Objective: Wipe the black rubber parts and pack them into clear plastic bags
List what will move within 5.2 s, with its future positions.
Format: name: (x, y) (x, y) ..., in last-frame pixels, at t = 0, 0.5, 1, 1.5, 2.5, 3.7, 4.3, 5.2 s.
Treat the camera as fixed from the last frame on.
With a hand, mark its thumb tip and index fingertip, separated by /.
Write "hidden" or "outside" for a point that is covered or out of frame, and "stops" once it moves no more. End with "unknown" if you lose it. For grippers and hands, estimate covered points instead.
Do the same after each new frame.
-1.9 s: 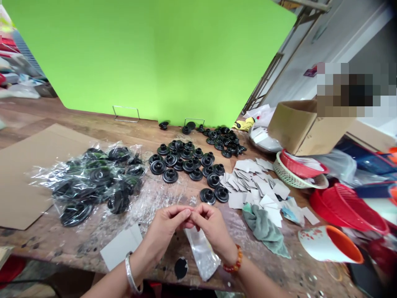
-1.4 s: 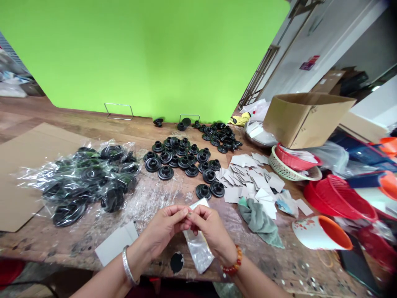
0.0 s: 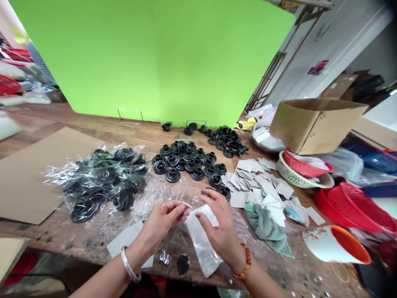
stack of clear plastic bags: (205, 244) (205, 244) (205, 244) (205, 244) (205, 244) (205, 244) (205, 237) (205, 235)
round black rubber part: (209, 194) (209, 194) (209, 194) (206, 192) (185, 199) (172, 189) hidden hidden
clear plastic bag: (172, 232) (177, 229) (184, 254) (180, 206) (184, 223) (166, 197) hidden hidden
left hand: (190, 206)/(191, 210) (190, 209)/(188, 206) (186, 203)/(181, 217) (181, 193)/(180, 196) (185, 196)/(181, 199) (167, 168)/(161, 174) (184, 214)/(183, 211) (189, 235)/(190, 215)
right hand: (198, 215)/(197, 198) (193, 206)/(193, 215) (193, 210)/(203, 225) (212, 192)/(203, 188) (191, 196)/(189, 193) (208, 191)/(207, 186) (201, 228)/(200, 226) (219, 219)/(215, 220)

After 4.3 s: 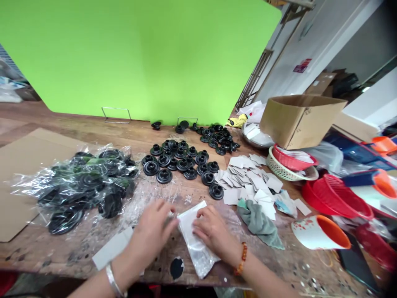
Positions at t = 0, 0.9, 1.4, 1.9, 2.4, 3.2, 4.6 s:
round black rubber part: (216, 191) (216, 191) (216, 191) (216, 191) (216, 191) (188, 193) (181, 208)
clear plastic bag: hidden hidden (184, 228) (189, 229) (197, 231) (192, 225) (192, 213)
left hand: (176, 217)/(175, 214) (182, 238)/(182, 217) (185, 210)/(188, 210) (184, 206)/(183, 210) (183, 207)/(181, 215) (188, 206)/(192, 206) (178, 195)/(175, 196)
right hand: (194, 229)/(193, 228) (212, 219)/(208, 221) (188, 219)/(191, 194) (188, 206)/(191, 222) (199, 202)/(203, 212) (192, 190)/(194, 191) (186, 199)/(186, 201)

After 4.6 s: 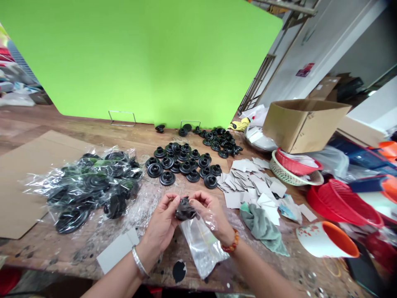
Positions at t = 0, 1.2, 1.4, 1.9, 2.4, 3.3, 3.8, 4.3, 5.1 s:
stack of clear plastic bags: (205, 245) (205, 245) (205, 245) (199, 238) (198, 238) (202, 241) (200, 245) (203, 242) (203, 242)
round black rubber part: (184, 209) (101, 177) hidden hidden hidden hidden hidden hidden hidden
clear plastic bag: (195, 215) (102, 179) (97, 163) hidden hidden hidden hidden hidden hidden
clear plastic bag: hidden hidden hidden hidden hidden hidden (190, 228) (192, 236) (181, 227)
left hand: (182, 197)/(179, 198) (115, 148)/(110, 148) (104, 151)/(99, 153) (189, 239)/(186, 223) (189, 244)/(187, 213) (193, 256)/(186, 208) (179, 202)/(186, 208) (188, 219)/(188, 225) (182, 209)/(178, 215)
right hand: (189, 201)/(189, 203) (204, 196)/(203, 196) (208, 205)/(206, 205) (197, 233)/(194, 232) (208, 230)/(201, 229) (209, 209)/(204, 208) (195, 222)/(190, 226) (189, 223)/(189, 221) (214, 184)/(207, 179)

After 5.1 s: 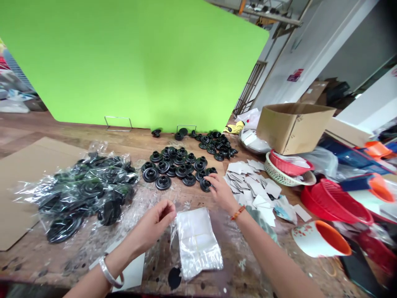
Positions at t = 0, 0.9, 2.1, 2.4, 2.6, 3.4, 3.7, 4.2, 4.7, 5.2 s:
stack of clear plastic bags: (198, 242) (198, 242) (198, 242) (193, 244) (191, 245) (195, 239) (194, 234) (190, 229) (187, 232) (182, 236)
round black rubber part: (206, 185) (183, 220) (129, 173) hidden hidden hidden hidden hidden hidden hidden
clear plastic bag: (176, 232) (175, 248) (125, 170) hidden hidden hidden hidden hidden hidden hidden
clear plastic bag: hidden hidden hidden hidden hidden hidden (190, 229) (177, 229) (155, 228) (164, 223)
left hand: (177, 212)/(173, 219) (181, 213)/(179, 215) (126, 153)/(123, 153) (111, 164)/(95, 159) (164, 219)/(162, 214) (188, 225)/(184, 221) (186, 223)/(184, 227) (168, 217)/(162, 224) (151, 215)/(146, 203) (162, 217)/(158, 203)
right hand: (209, 187)/(202, 182) (182, 209)/(185, 220) (197, 206)/(195, 207) (191, 230)/(188, 229) (190, 230)/(186, 229) (200, 219)/(189, 212) (201, 229)/(191, 218) (204, 229)/(190, 226) (211, 224)/(196, 228) (174, 219)/(174, 218)

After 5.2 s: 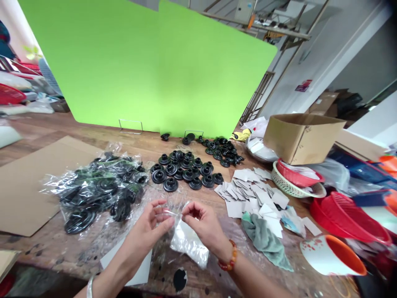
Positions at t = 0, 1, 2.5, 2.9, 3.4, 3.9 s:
round black rubber part: (195, 184) hidden (179, 214) (180, 218) (120, 170) hidden
clear plastic bag: (174, 222) (180, 220) (180, 227) (177, 227) (118, 172) hidden
left hand: (173, 215)/(168, 203) (172, 207)/(170, 215) (175, 204)/(174, 207) (175, 202)/(171, 206) (118, 151)/(115, 151) unknown
right hand: (183, 219)/(183, 218) (190, 187)/(189, 190) (185, 210)/(181, 202) (187, 204)/(185, 202) (198, 204)/(194, 206) (193, 219)/(192, 212)

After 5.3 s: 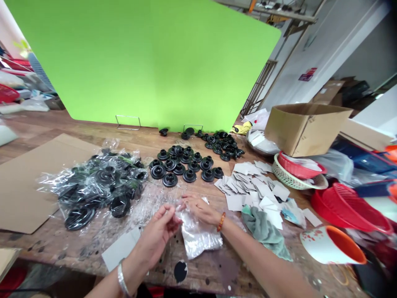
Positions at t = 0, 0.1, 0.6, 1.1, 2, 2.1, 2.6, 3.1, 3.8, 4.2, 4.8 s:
stack of clear plastic bags: (200, 231) (202, 233) (214, 240) stops
round black rubber part: (170, 180) (170, 180) (170, 180) (179, 196) (183, 195) (182, 196) (180, 197) (174, 208) (170, 210) (183, 210) (174, 217)
clear plastic bag: (177, 211) (168, 203) (154, 213) (161, 210) (177, 226) (176, 221) (175, 218) (183, 227) (176, 225) (178, 214) (173, 223)
left hand: (177, 208)/(173, 212) (167, 200)/(164, 203) (153, 205)/(149, 209) (163, 207)/(159, 212) (171, 211)/(170, 216) (172, 211)/(171, 214) (176, 210)/(178, 210) (173, 203)/(169, 205) (170, 200)/(167, 204) (166, 195)/(164, 198) (173, 209)/(176, 210)
right hand: (184, 205)/(178, 212) (183, 214)/(179, 217) (177, 186)/(172, 183) (177, 190)/(175, 199) (187, 194)/(180, 193) (187, 195)/(179, 193) (180, 191)/(183, 193) (178, 206)/(181, 205) (179, 202)/(181, 206) (187, 198)/(184, 198) (187, 206)/(178, 209)

